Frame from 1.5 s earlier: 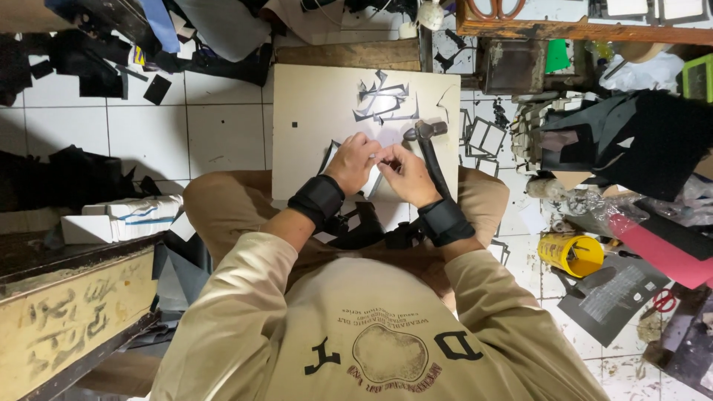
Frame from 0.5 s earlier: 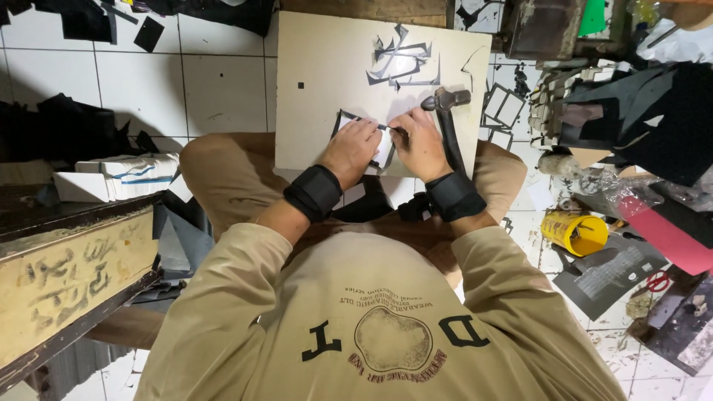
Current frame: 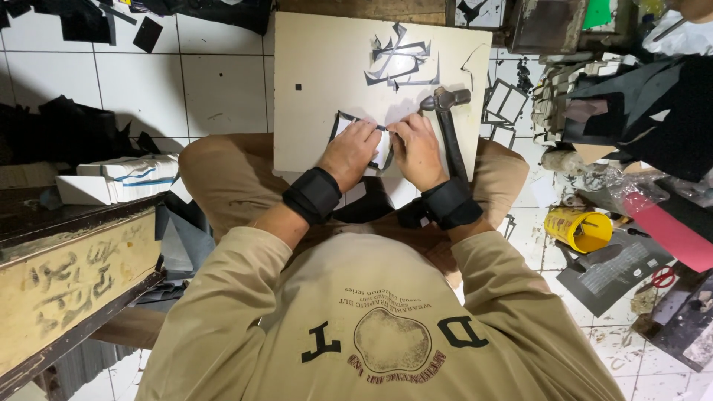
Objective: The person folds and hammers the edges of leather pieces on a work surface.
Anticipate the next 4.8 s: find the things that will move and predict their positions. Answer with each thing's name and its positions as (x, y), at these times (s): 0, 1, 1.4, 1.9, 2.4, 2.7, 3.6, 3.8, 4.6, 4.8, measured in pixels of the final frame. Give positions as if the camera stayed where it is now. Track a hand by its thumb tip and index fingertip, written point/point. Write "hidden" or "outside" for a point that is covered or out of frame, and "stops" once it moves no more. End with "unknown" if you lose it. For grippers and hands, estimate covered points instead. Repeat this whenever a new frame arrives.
left hand: (374, 152)/(377, 136) (371, 151)/(381, 129) (371, 152)/(385, 131) (374, 157)/(386, 134) (377, 161)/(383, 133) (378, 162)/(380, 134) (369, 165)/(366, 157) (360, 163)/(361, 156) stops
right hand: (393, 136)/(389, 129) (395, 139)/(394, 126) (392, 133)/(395, 130) (393, 130)/(397, 126) (403, 144)/(390, 129) (403, 147)/(387, 130) (400, 149)/(379, 126) (405, 142)/(392, 125) (420, 165)/(416, 153) (424, 167)/(421, 156)

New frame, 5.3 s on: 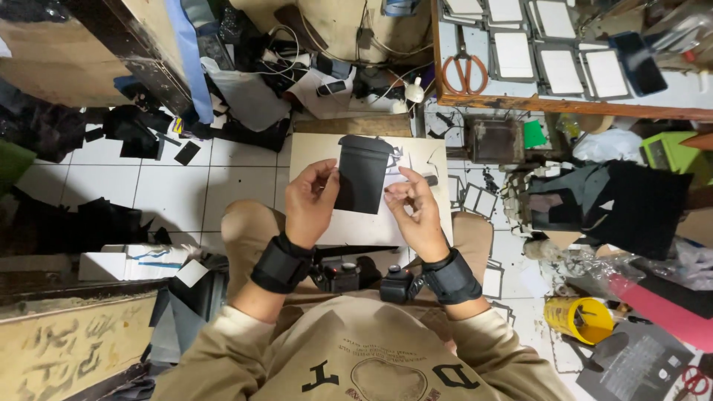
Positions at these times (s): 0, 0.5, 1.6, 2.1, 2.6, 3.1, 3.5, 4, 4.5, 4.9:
black leather piece with white backing: (362, 174) (365, 183) (376, 202) (384, 220) (383, 225) stops
left hand: (336, 175)/(336, 163) (341, 190)/(337, 169) (350, 189)/(343, 159) (368, 201)/(371, 200) (369, 211)/(369, 210) (374, 214)/(369, 204) (373, 214)/(368, 206) (374, 213)/(372, 205) (374, 217)/(371, 210) (372, 215)/(376, 204)
right hand: (387, 199)/(399, 170) (384, 195)/(393, 169) (401, 191)/(393, 181) (394, 205)/(393, 197) (391, 207)/(392, 204) (393, 205)/(395, 202) (392, 207)/(394, 205) (392, 207)/(392, 204) (390, 209)/(391, 207) (389, 212)/(389, 209)

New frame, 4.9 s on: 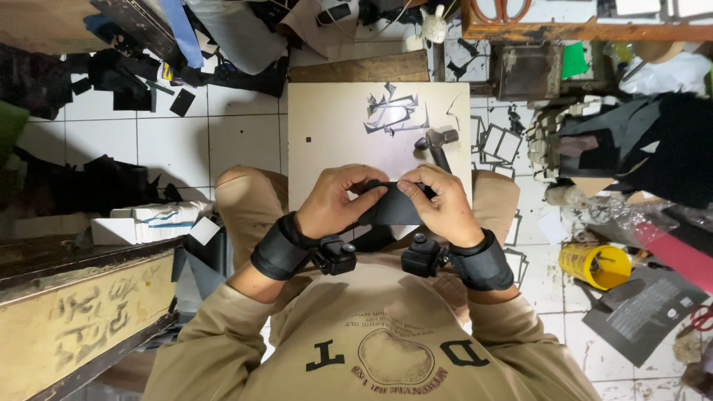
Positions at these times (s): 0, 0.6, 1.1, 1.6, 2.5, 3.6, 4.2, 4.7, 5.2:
black leather piece with white backing: (393, 204) (402, 154) (400, 154) (399, 157) (398, 159) (391, 165) (390, 165) (387, 163) (378, 160)
left hand: (382, 192)/(386, 179) (372, 172)/(371, 162) (372, 171)/(369, 161) (372, 172)/(369, 162) (375, 173)/(368, 166) (375, 177)/(368, 171) (374, 177)/(367, 173) (371, 175)/(363, 172) (363, 173)/(358, 167)
right hand: (401, 187)/(402, 184) (417, 163)/(428, 136) (413, 167)/(442, 127) (409, 168)/(426, 138) (405, 169)/(418, 142) (396, 173)/(400, 153) (396, 173)/(401, 154) (396, 173)/(402, 150) (406, 171)/(408, 161)

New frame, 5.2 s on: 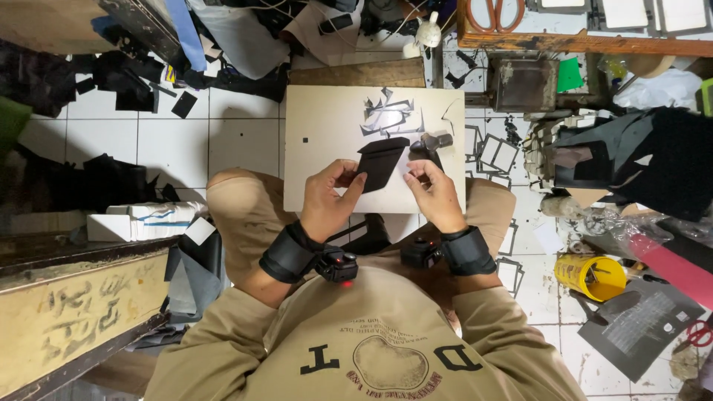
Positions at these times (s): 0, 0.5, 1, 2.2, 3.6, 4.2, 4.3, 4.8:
black leather piece with white backing: (379, 165) (371, 169) (358, 174) (359, 167) (364, 189) stops
left hand: (364, 176)/(360, 170) (362, 184)/(362, 175) (366, 204)/(365, 183) (372, 180)/(375, 158) (366, 176)/(356, 166) (379, 194)/(370, 176) (379, 195)/(370, 174) (378, 195)/(372, 167)
right hand: (406, 177)/(408, 168) (404, 182)/(405, 178) (403, 178)/(407, 174) (400, 178)/(405, 166) (377, 159)/(379, 155) (377, 167)/(376, 163) (380, 169)/(374, 164) (387, 184)/(375, 172)

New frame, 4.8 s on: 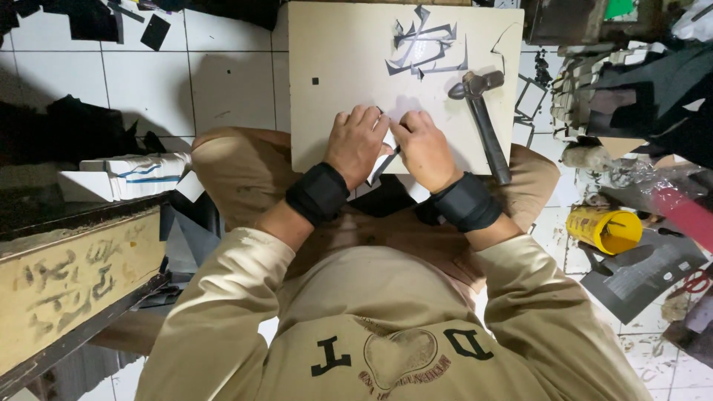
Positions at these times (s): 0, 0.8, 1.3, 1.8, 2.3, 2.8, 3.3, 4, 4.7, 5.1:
black leather piece with white backing: (373, 149) (372, 146) (371, 133) (368, 133) (375, 136) (365, 136) stops
ball-peen hammer with black handle: (485, 124) (485, 124) (465, 119) (413, 134) (464, 124) (466, 124) (470, 128) stops
left hand: (391, 153)/(386, 119) (385, 149)/(390, 122) (376, 153)/(380, 150) (380, 154)/(381, 140) (390, 155)/(366, 118) (363, 150)/(376, 136) (378, 157)/(378, 130) (381, 155)/(380, 132) (384, 161)/(380, 136) (381, 159)/(378, 149)
right hand: (403, 141)/(390, 125) (409, 144)/(398, 128) (460, 123)/(468, 105) (412, 137)/(411, 107) (455, 127)/(459, 100) (439, 141)/(440, 118) (398, 155)/(395, 149) (394, 159)/(390, 152) (395, 159)/(394, 155) (396, 163)/(395, 155)

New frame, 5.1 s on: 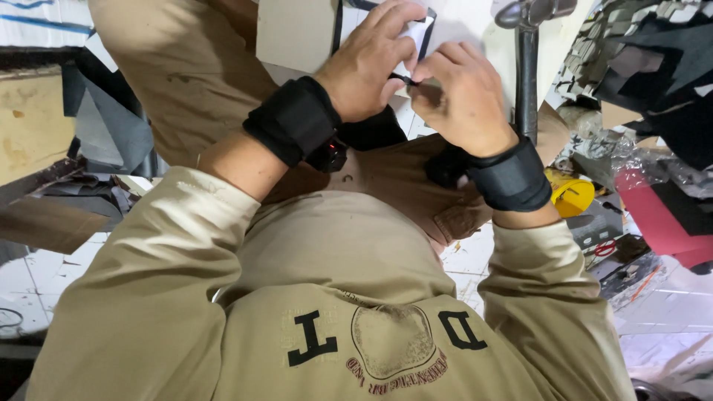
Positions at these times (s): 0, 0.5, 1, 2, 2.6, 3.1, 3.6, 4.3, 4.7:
black leather piece with white backing: (384, 40) (383, 38) (383, 38) (392, 37) (390, 29) (400, 36) (398, 37) (392, 35) (393, 33)

